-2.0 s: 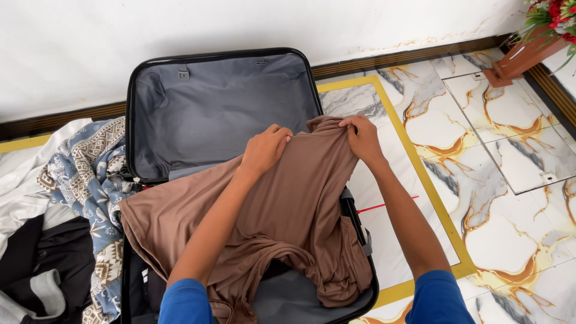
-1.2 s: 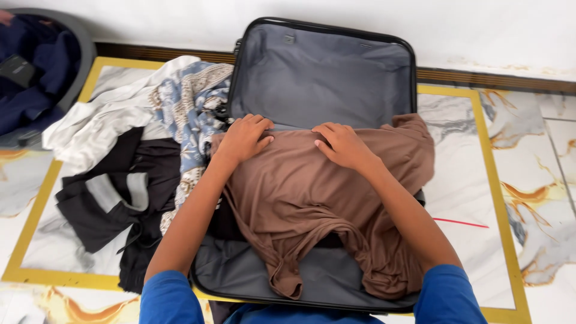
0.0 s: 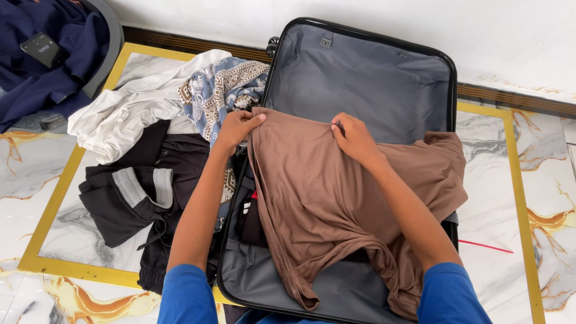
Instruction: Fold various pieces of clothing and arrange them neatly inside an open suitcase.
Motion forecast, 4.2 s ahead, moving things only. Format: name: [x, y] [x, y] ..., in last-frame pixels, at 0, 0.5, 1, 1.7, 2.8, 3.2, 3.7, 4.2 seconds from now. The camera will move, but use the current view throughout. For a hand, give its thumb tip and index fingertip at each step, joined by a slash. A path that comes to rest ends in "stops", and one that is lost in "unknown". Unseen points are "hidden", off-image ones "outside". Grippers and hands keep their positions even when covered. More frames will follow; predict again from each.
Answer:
brown t-shirt: [351, 191] [352, 192] [357, 184] [355, 193] [350, 199] [345, 207] [336, 218] [340, 204]
left hand: [262, 116]/[258, 118] [256, 114]/[258, 120] [266, 172]/[270, 162] [276, 247]/[283, 237] [258, 253]/[262, 247] [249, 255]/[254, 246] [226, 256]/[224, 237] [233, 216]/[227, 199]
right hand: [334, 126]/[335, 123] [334, 127]/[332, 123] [296, 186]/[297, 180] [315, 294]/[305, 266] [282, 288]/[285, 274] [278, 296]/[286, 285] [219, 314]/[212, 300] [231, 257]/[226, 253]

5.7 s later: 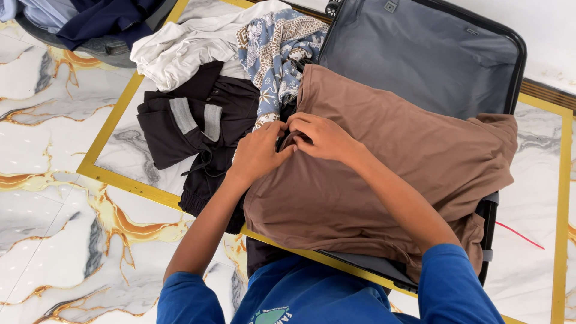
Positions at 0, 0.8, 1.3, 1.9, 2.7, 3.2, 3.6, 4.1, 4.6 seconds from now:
brown t-shirt: [387, 162] [390, 169] [380, 190] [373, 171] [429, 193] [415, 189] [401, 189] [403, 192] [393, 189]
left hand: [294, 147]/[284, 132] [290, 134]/[281, 137] [394, 165]/[395, 149] [427, 294]/[445, 272] outside/[514, 320] outside [517, 255]/[546, 256] [539, 264]/[557, 264] [523, 238]/[529, 232]
right hand: [297, 140]/[296, 134] [296, 141]/[290, 123] [398, 195]/[401, 172] [463, 272]/[477, 253] [547, 304]/[553, 320] [524, 293]/[516, 294] [528, 287]/[535, 290] [544, 286]/[536, 278] [523, 267]/[503, 264]

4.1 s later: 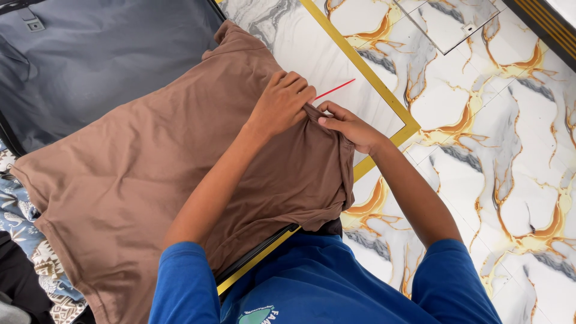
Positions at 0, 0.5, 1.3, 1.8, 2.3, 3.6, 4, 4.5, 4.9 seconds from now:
left hand: [305, 109]/[307, 100] [283, 102]/[281, 95] [282, 94]/[280, 91] [280, 98]/[280, 83] [290, 100]/[286, 90] [322, 145]/[320, 138] [329, 219]/[325, 184] [311, 183]/[313, 172] [313, 205]/[316, 176]
right hand: [321, 118]/[317, 116] [307, 117]/[306, 122] [284, 88]/[282, 97] [300, 76]/[301, 73] [294, 88]/[298, 72] [327, 138]/[331, 137] [334, 154]/[341, 149] [327, 193]/[325, 178] [327, 164]/[322, 163]

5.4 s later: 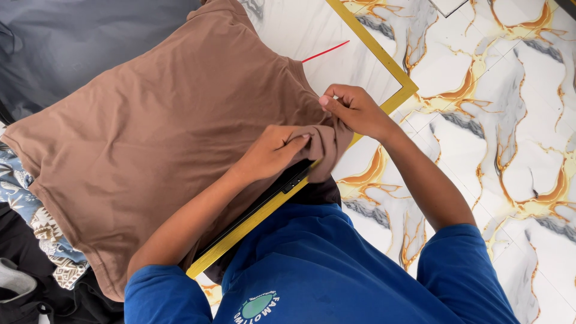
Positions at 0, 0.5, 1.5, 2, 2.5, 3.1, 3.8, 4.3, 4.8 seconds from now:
brown t-shirt: [164, 135] [168, 137] [149, 160] [147, 170] [142, 170] [141, 174] [152, 172] [149, 153] [164, 140]
left hand: [307, 141]/[306, 144] [338, 202]/[347, 191] [211, 251]/[205, 237] [201, 281]/[187, 268] [177, 300]/[164, 293] [102, 315]/[67, 323] [102, 322]/[97, 323] [240, 201]/[232, 196] [292, 185]/[309, 168]
right hand: [324, 100]/[327, 109] [312, 144]/[328, 147] [238, 230]/[234, 223] [224, 263]/[210, 248] [210, 277]/[201, 264] [192, 284]/[183, 282] [201, 289]/[194, 287] [241, 193]/[243, 187] [312, 159]/[317, 153]

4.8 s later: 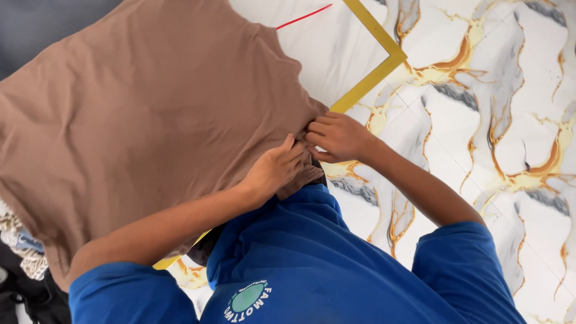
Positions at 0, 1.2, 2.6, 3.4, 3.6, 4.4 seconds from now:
brown t-shirt: [148, 121] [123, 141] [121, 157] [122, 146] [119, 144] [125, 142]
left hand: [288, 172]/[306, 155] [257, 128]/[272, 141] [217, 122]/[214, 111] [220, 132]/[218, 104] [219, 131]/[224, 107] [262, 118]/[270, 99]
right hand: [310, 146]/[316, 140] [293, 156]/[285, 129] [272, 88]/[287, 87] [284, 114]/[278, 95] [283, 115]/[286, 101] [309, 135]/[331, 127]

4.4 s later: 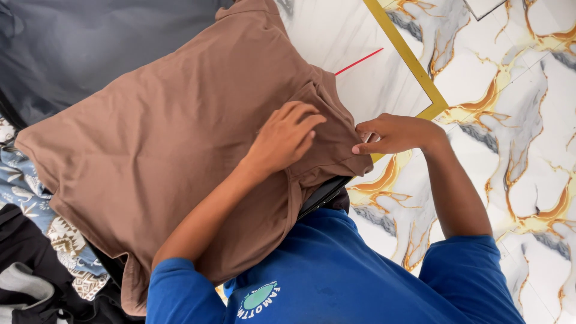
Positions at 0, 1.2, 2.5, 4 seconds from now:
brown t-shirt: [184, 153] [188, 144] [167, 165] [191, 140]
left hand: [311, 134]/[321, 117] [344, 124]/[336, 122] [251, 131]/[245, 119] [199, 254]/[191, 249]
right hand: [353, 151]/[373, 144] [352, 137]/[351, 136] [267, 160]/[262, 145] [207, 231]/[217, 222]

